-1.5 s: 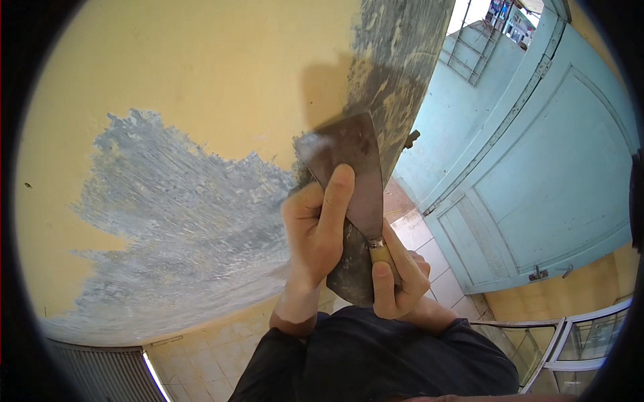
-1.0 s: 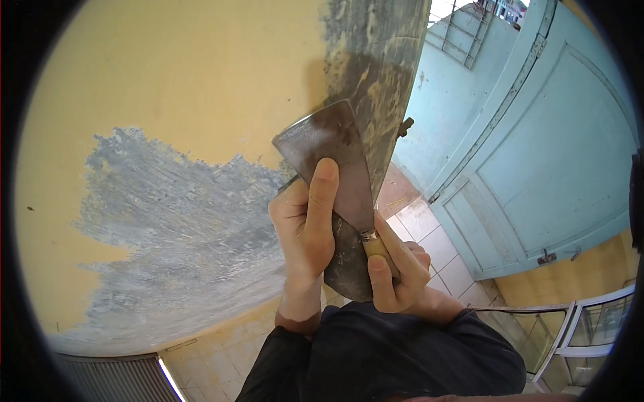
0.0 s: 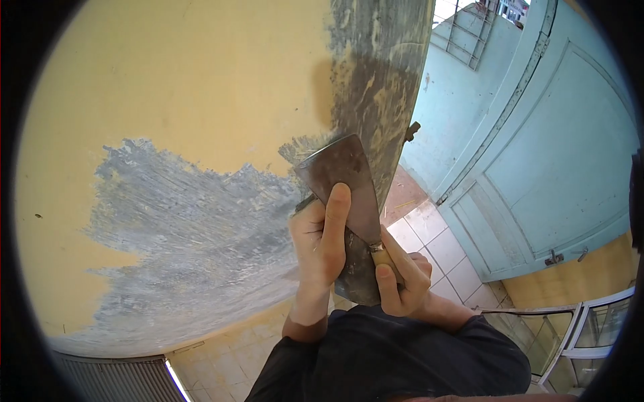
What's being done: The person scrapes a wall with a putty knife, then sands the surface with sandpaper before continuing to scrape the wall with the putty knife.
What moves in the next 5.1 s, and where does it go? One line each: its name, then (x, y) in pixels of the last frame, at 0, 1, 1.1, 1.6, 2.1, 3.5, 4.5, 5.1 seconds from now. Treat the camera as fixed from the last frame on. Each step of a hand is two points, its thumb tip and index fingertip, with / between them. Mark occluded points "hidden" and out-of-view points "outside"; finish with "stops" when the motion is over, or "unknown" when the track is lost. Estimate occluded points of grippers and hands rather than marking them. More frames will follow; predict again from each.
metal putty knife with wooden handle: (356, 206) (353, 199) (353, 196) (359, 204) (357, 205) (354, 212) (352, 209) (370, 200)
dark folded sandpaper sheet: (356, 265) (350, 268) (351, 265) (353, 267) (351, 268) (352, 271) (351, 267) (382, 255)
left hand: (336, 190)/(340, 224) (332, 183)/(337, 221) (332, 183)/(339, 221) (335, 190)/(340, 229) (333, 191)/(335, 231) (332, 189)/(338, 229) (328, 184)/(334, 222) (349, 195)/(364, 209)
right hand: (380, 262)/(382, 225) (379, 263)/(381, 224) (380, 263)/(383, 223) (382, 263)/(384, 226) (379, 266)/(381, 229) (377, 265)/(379, 230) (375, 263)/(379, 228) (412, 244)/(403, 210)

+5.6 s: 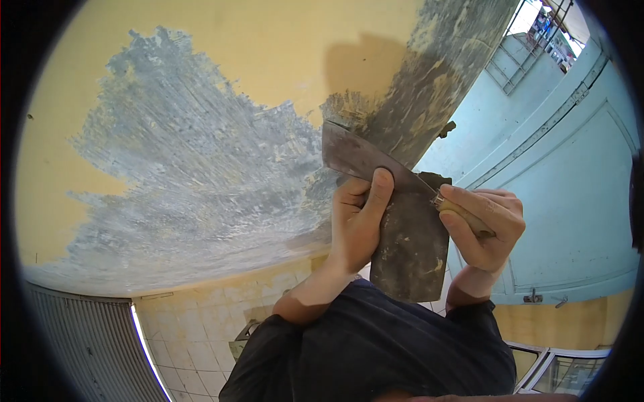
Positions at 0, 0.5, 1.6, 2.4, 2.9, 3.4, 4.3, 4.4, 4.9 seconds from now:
metal putty knife with wooden handle: (394, 174) (400, 178) (402, 187) (403, 185) (402, 186) (397, 189) (383, 179) (406, 184) (404, 180)
dark folded sandpaper sheet: (409, 239) (411, 239) (416, 245) (417, 244) (419, 244) (413, 247) (410, 234) (417, 246) (424, 241)
left hand: (383, 172)/(402, 189) (384, 169)/(406, 191) (375, 172)/(396, 194) (377, 169)/(403, 190) (372, 168)/(408, 180) (354, 185)/(388, 185) (365, 166)/(397, 188) (371, 170)/(399, 196) (369, 165)/(400, 185)
right hand: (446, 213)/(451, 184) (450, 213)/(457, 186) (450, 223)/(456, 193) (451, 223)/(459, 194) (450, 220)/(457, 191) (443, 223)/(450, 197) (447, 214)/(452, 187) (452, 220)/(455, 192) (456, 216)/(462, 192)

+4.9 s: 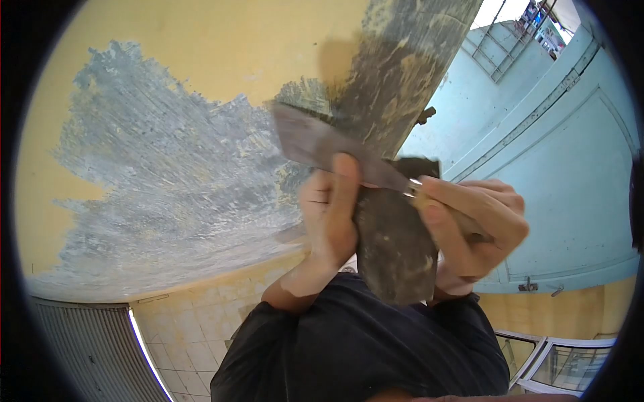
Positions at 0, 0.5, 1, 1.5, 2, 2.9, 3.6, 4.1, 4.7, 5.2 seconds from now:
metal putty knife with wooden handle: (370, 169) (370, 171) (366, 170) (324, 177) (371, 166) (383, 173) (342, 170) (462, 171) (458, 149) (474, 133)
dark folded sandpaper sheet: (396, 233) (389, 236) (386, 231) (356, 229) (388, 233) (402, 239) (387, 228) (295, 237) (248, 169) (246, 144)
left hand: (332, 154)/(370, 174) (337, 166)/(370, 186) (339, 160)/(367, 188) (280, 166)/(326, 173) (347, 164)/(369, 176) (353, 161)/(384, 191) (296, 162)/(347, 167) (283, 233)/(198, 230) (260, 169)/(211, 162) (308, 140)/(269, 107)
right hand: (430, 205)/(435, 180) (421, 203)/(429, 177) (428, 206)/(435, 178) (389, 212)/(390, 182) (425, 205)/(437, 176) (440, 205)/(447, 184) (404, 198)/(409, 173) (493, 207)/(484, 193) (486, 180)/(473, 173) (508, 162)/(498, 165)

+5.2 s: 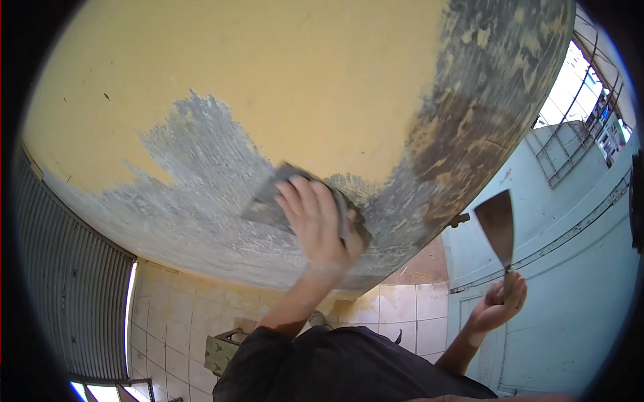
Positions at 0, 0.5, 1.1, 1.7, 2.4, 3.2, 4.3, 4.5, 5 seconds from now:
metal putty knife with wooden handle: (502, 244) (528, 208) (534, 177) (532, 184) (526, 197) (537, 212) (529, 223) stops
dark folded sandpaper sheet: (297, 201) (331, 213) (357, 225) (284, 201) (300, 206) (349, 224) (354, 226) (322, 201) (356, 223)
left hand: (347, 214)/(322, 182) (368, 221)/(352, 187) (372, 220)/(349, 203) (318, 195)/(277, 168) (354, 207)/(321, 175) (385, 225)/(366, 192) (385, 231)/(374, 196) (360, 216)/(340, 168) (381, 230)/(372, 188)
right hand: (524, 279)/(513, 280) (543, 246)/(531, 241) (521, 224)/(514, 200) (501, 225)/(502, 209) (494, 232)/(506, 208) (500, 240)/(508, 220) (489, 257)/(501, 235) stops

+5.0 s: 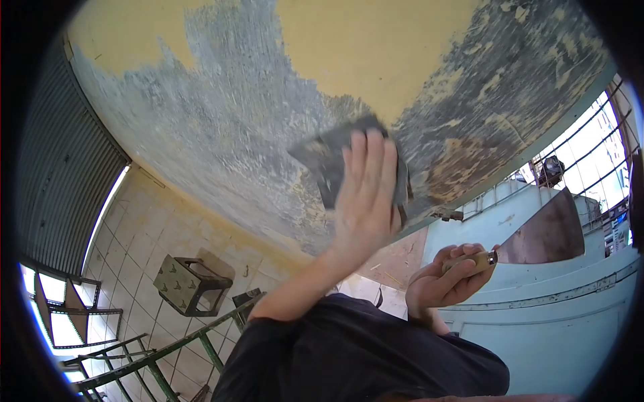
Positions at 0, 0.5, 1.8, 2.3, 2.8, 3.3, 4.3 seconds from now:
metal putty knife with wooden handle: (521, 246) (522, 246) (525, 248) (521, 257) (510, 249) (467, 234) (407, 205)
dark folded sandpaper sheet: (350, 163) (321, 117) (329, 132) (342, 159) (342, 177) (340, 218) (371, 231)
left hand: (372, 186)/(380, 130) (358, 154)/(351, 90) (363, 161)/(353, 99) (370, 179)/(370, 131) (368, 188)/(366, 150) (344, 250)/(353, 215) (370, 189)/(373, 195)
right hand: (471, 264)/(491, 249) (471, 263)/(493, 246) (477, 265)/(494, 249) (474, 272)/(493, 256) (461, 272)/(483, 257) (429, 269)/(451, 248) (420, 256)/(428, 242)

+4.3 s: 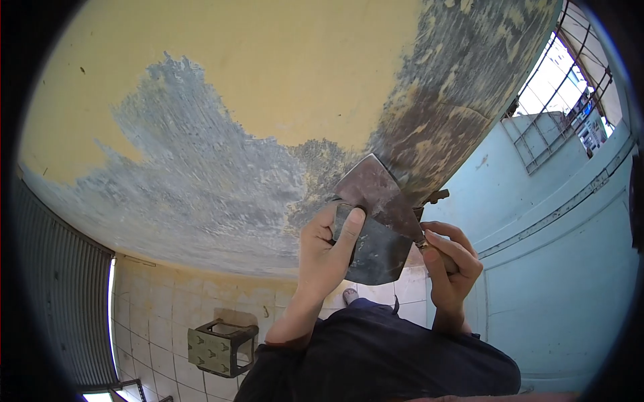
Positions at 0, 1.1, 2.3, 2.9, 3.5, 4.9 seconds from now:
metal putty knife with wooden handle: (396, 211) (376, 228) (345, 208) (318, 207) (342, 215) (334, 216)
dark folded sandpaper sheet: (374, 247) (383, 262) (342, 250) (321, 248) (341, 260) (334, 262)
left hand: (359, 212)/(362, 214) (332, 233)/(341, 220) (300, 203)/(308, 220) (274, 205)/(290, 212) (295, 214)/(310, 219) (290, 209)/(307, 218)
right hand: (426, 250)/(428, 235) (429, 259)/(429, 239) (393, 255)/(388, 225) (364, 256)/(350, 225) (384, 267)/(376, 239) (386, 270)/(369, 241)

